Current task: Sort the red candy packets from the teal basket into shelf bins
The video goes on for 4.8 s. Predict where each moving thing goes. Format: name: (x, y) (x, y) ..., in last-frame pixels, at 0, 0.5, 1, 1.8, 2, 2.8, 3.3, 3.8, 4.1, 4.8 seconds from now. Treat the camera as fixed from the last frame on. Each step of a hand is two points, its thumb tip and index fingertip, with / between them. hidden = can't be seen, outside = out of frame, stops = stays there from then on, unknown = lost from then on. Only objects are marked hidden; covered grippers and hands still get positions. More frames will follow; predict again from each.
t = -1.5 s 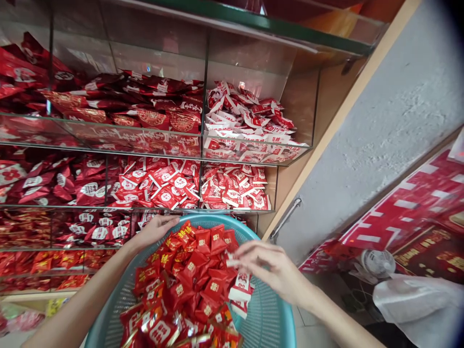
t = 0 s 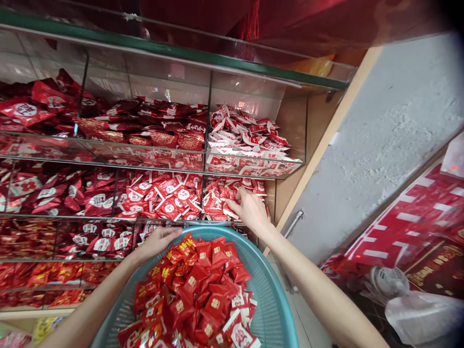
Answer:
red and white candy packet: hidden hidden (235, 201) (251, 318) (253, 325) (251, 318) (251, 318) (251, 318) hidden hidden
red and white candy packet: hidden hidden hidden hidden hidden hidden (246, 196) (236, 229) (250, 295) (253, 314)
right hand: (226, 201)/(235, 199) (237, 193)/(238, 196) (250, 195)/(245, 198) (239, 296)/(249, 301) (243, 302)/(253, 305) (233, 215)/(235, 206) (248, 192)/(245, 192) (247, 216)/(248, 227) (249, 273)/(260, 284) (247, 278)/(250, 288)

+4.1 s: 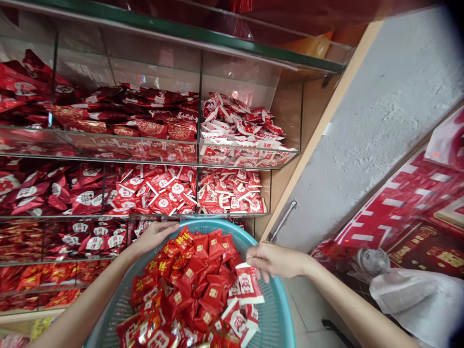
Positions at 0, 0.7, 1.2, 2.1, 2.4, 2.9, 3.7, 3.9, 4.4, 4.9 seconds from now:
red and white candy packet: (248, 283) (252, 300) stops
red and white candy packet: hidden hidden hidden hidden hidden hidden (242, 197) (243, 196) (252, 200) (249, 230)
right hand: (247, 262)/(257, 272) (245, 267)/(248, 276) (246, 274)/(247, 281) (244, 299)/(243, 302) (239, 290)/(240, 296) (245, 202)/(247, 203) (240, 188)/(242, 194) (241, 188)/(245, 194) (248, 184)/(252, 190) (251, 221)/(259, 225)

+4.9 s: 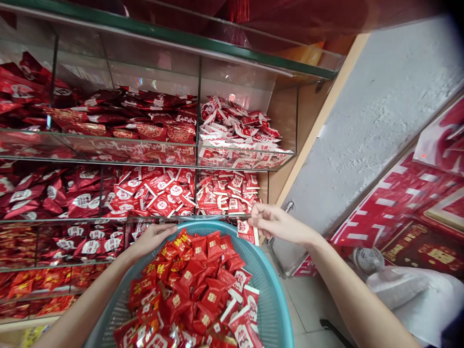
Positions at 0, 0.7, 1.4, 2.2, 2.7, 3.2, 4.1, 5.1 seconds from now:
red and white candy packet: (248, 230) (253, 283) (251, 295) (251, 295) (251, 295) (251, 295) (251, 295) hidden
red and white candy packet: hidden hidden hidden (240, 190) (199, 254) (180, 248) (201, 255) (233, 287)
left hand: (178, 229)/(181, 229) (179, 228)/(181, 228) (178, 228)/(180, 227) (179, 228)/(181, 227) (176, 236)/(181, 227) (174, 245)/(173, 247) (173, 240)/(172, 247) (174, 236)/(171, 247)
right hand: (250, 222)/(257, 225) (254, 267)/(246, 275) (239, 201)/(239, 198) (248, 187)/(246, 194) (205, 248)/(208, 257) (181, 242)/(189, 247) (205, 238)/(208, 250) (248, 293)/(237, 287)

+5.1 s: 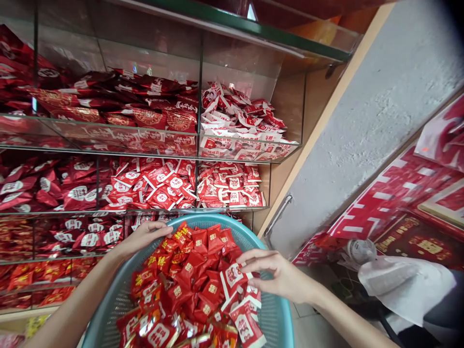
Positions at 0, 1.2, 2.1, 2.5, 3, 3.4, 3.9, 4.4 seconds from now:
teal plastic basket of candy: (188, 293) (193, 282) (191, 288) (189, 291) (189, 293) (189, 290) (191, 286) (191, 286)
red and white candy packet: (235, 277) (229, 301) stops
red and white candy packet: hidden hidden (210, 216) (192, 247) (257, 276) (261, 308) (256, 309) (256, 309)
right hand: (250, 283)/(239, 278) (219, 188)/(221, 187) (222, 209)/(226, 216) (197, 238)/(204, 242) (256, 262)/(260, 264) (260, 297)/(259, 294) (220, 197)/(223, 201) (213, 182)/(215, 190)

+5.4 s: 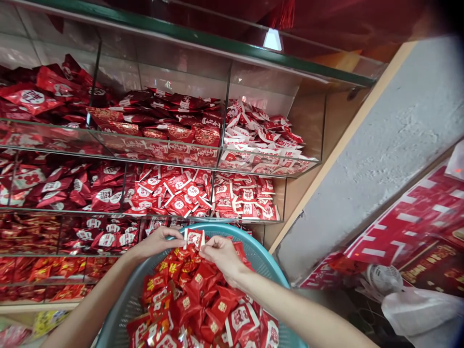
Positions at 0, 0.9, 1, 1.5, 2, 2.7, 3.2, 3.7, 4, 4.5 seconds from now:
teal plastic basket of candy: (204, 304) (204, 308) (204, 309) (202, 310) (202, 312) (201, 310) (203, 317) (188, 336) (171, 333) (173, 336)
red and white candy packet: (270, 333) (270, 333) (270, 333) (270, 333) (270, 333) (270, 333) (274, 341) outside outside outside
red and white candy packet: (194, 239) (195, 240) (194, 241) (191, 251) (199, 253) (249, 299) (251, 305) (240, 320) (226, 324) hidden
left hand: (187, 243)/(185, 247) (186, 245)/(184, 249) (186, 245)/(184, 249) (185, 242)/(184, 248) (185, 239)/(187, 244) (185, 235)/(187, 244) (186, 240)/(186, 253) (165, 255)/(167, 260) (169, 243)/(169, 248) (173, 252)/(164, 261)
right hand: (199, 247)/(207, 251) (197, 248)/(206, 254) (197, 244)/(206, 251) (195, 244)/(201, 252) (205, 242)/(211, 251) (250, 284)/(259, 285) (276, 278)/(273, 260) (263, 287)/(260, 263) (257, 289)/(258, 265) (249, 311)/(250, 280)

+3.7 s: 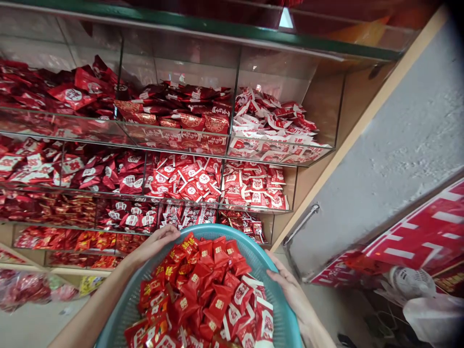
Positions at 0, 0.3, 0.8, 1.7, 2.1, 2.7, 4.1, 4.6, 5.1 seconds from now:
teal plastic basket of candy: (199, 300) (184, 295) (186, 299) (194, 299) (193, 298) (190, 295) (186, 285) (188, 281) (188, 279)
red and white candy packet: (265, 323) (246, 329) (234, 341) (224, 323) stops
red and white candy packet: (244, 293) (231, 294) hidden hidden hidden hidden hidden hidden hidden
red and white candy packet: hidden hidden hidden hidden hidden (225, 246) (230, 271) stops
left hand: (180, 233)/(181, 238) (183, 224)/(183, 229) (186, 232)/(178, 240) (191, 229)/(183, 238) (187, 227)/(181, 236) (186, 224)/(184, 231) (183, 221)/(180, 228) stops
right hand: (268, 268)/(266, 248) (261, 268)/(264, 249) (253, 286)/(256, 262) (258, 200)/(256, 193) (240, 183)/(235, 183) (244, 246)/(248, 251) (248, 262)/(246, 271) (247, 206)/(249, 209) (238, 195)/(237, 196)

